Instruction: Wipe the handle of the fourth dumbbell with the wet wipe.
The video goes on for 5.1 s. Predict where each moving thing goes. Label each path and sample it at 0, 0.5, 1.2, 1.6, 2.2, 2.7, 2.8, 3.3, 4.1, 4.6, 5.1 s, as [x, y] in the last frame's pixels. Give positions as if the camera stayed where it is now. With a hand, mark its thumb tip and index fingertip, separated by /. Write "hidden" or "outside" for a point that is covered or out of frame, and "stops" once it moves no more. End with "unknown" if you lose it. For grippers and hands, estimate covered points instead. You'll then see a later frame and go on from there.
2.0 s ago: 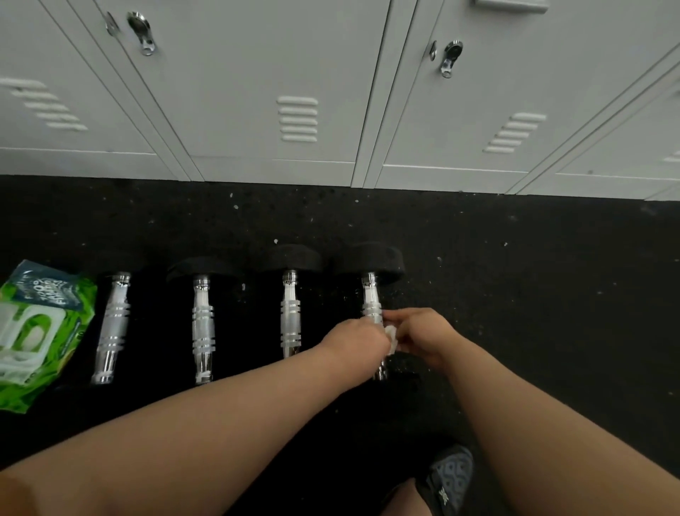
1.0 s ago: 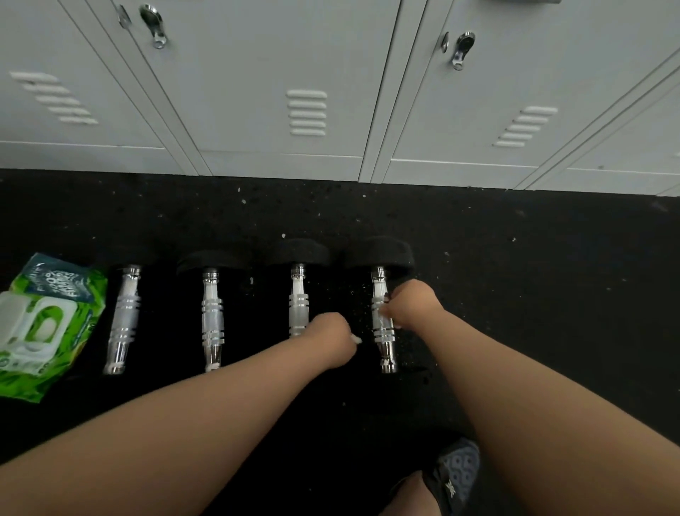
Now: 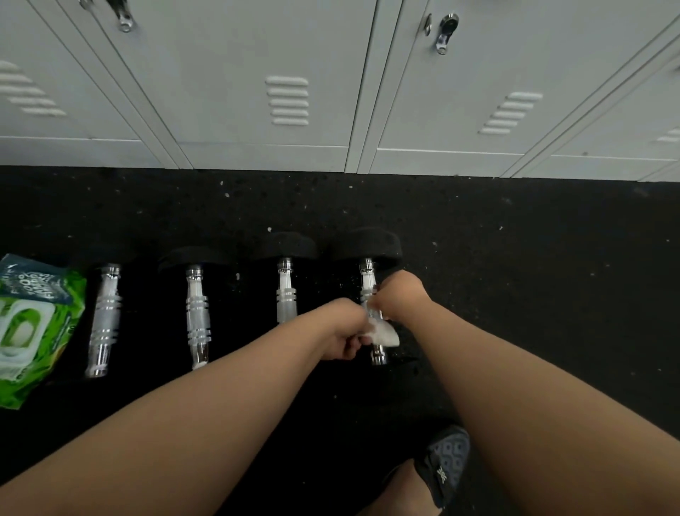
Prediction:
white wet wipe: [382, 333] [395, 333] [397, 356] [354, 346] [419, 312] [360, 341] [361, 341] [379, 278] [387, 319] [375, 275] [393, 298]
left hand: [359, 330]/[371, 334] [372, 288]/[360, 308] [383, 307]/[364, 311] [365, 300]/[360, 311] [380, 306]/[367, 308] [368, 300]/[361, 309] [373, 303]/[364, 307] [376, 305]/[363, 311] [375, 306]/[362, 310] [372, 308]/[361, 309] [381, 306]/[364, 309]
right hand: [377, 297]/[381, 308] [393, 335]/[397, 332] [392, 351]/[388, 353] [375, 355]/[376, 357] [437, 314]/[420, 311] [389, 359]/[364, 351] [383, 353]/[359, 346] [391, 281]/[381, 271] [387, 312]/[371, 312] [386, 284]/[374, 272] [405, 304]/[393, 291]

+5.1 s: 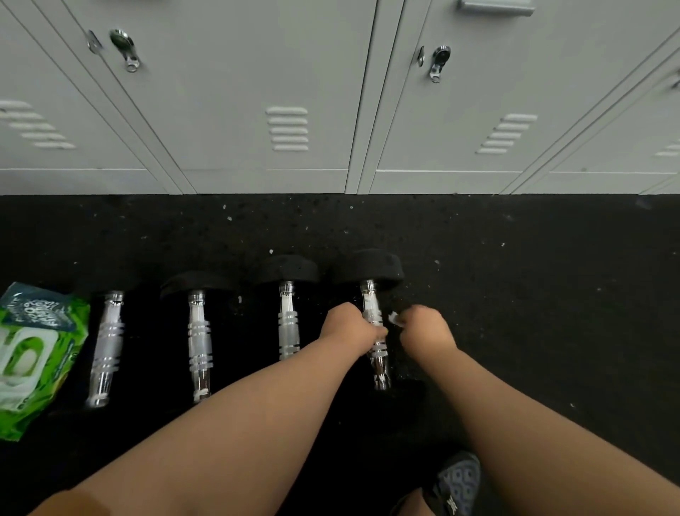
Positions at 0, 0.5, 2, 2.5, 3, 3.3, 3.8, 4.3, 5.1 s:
white wet wipe: [395, 318] [376, 300] [381, 309] [397, 357] [376, 312] [374, 355] [381, 333] [390, 314] [350, 318]
left hand: [384, 327]/[367, 331] [379, 326]/[365, 333] [385, 327]/[365, 335] [384, 328]/[366, 336] [330, 289]/[365, 331] [331, 292]/[368, 331] [331, 290]/[365, 329] [337, 291]/[366, 324] [337, 262]/[350, 303]
right hand: [407, 324]/[395, 311] [389, 320]/[378, 307] [386, 320]/[369, 315] [397, 344]/[385, 353] [387, 314]/[376, 310] [388, 357]/[375, 352] [390, 328]/[381, 325] [391, 310]/[383, 311] [369, 338]/[354, 324]

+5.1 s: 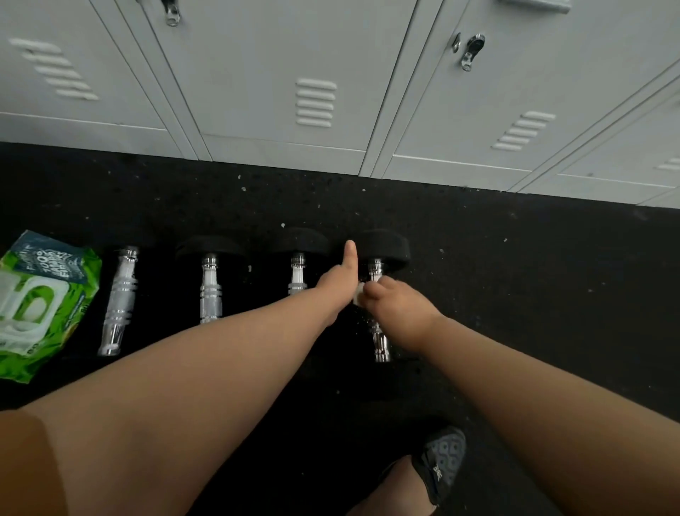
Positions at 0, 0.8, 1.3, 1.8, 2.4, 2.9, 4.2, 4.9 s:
white wet wipe: [359, 294] [399, 278] [384, 285] [387, 289] [391, 294] [390, 284] hidden hidden
left hand: [352, 239]/[358, 282] [358, 247]/[358, 290] [367, 257]/[360, 292] [367, 261]/[366, 300] [364, 259]/[366, 300] [368, 264]/[369, 302] [356, 260]/[367, 298] [376, 264]/[375, 300]
right hand: [376, 314]/[361, 300] [413, 286]/[403, 277] [389, 290]/[385, 288] [388, 321]/[362, 307] [403, 310]/[379, 299] [397, 293]/[383, 281] [387, 321]/[376, 311] [388, 326]/[378, 320]

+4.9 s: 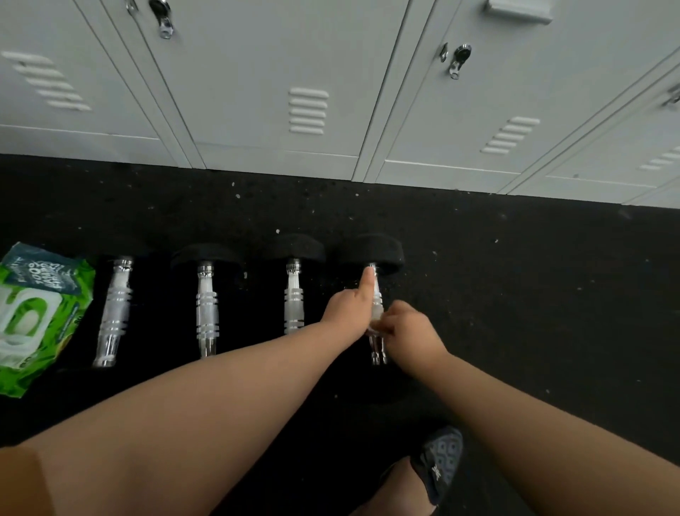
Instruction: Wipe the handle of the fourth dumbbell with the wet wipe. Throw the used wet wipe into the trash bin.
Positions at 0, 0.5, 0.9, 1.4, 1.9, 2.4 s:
white wet wipe: hidden hidden hidden [390, 302] outside hidden
left hand: [370, 268]/[370, 303] [394, 322]/[372, 307] [403, 331]/[368, 301] [390, 338]/[372, 296] outside unknown
right hand: [384, 329]/[373, 323] [392, 332]/[388, 346] [392, 340]/[382, 347] [405, 304]/[384, 300] outside unknown

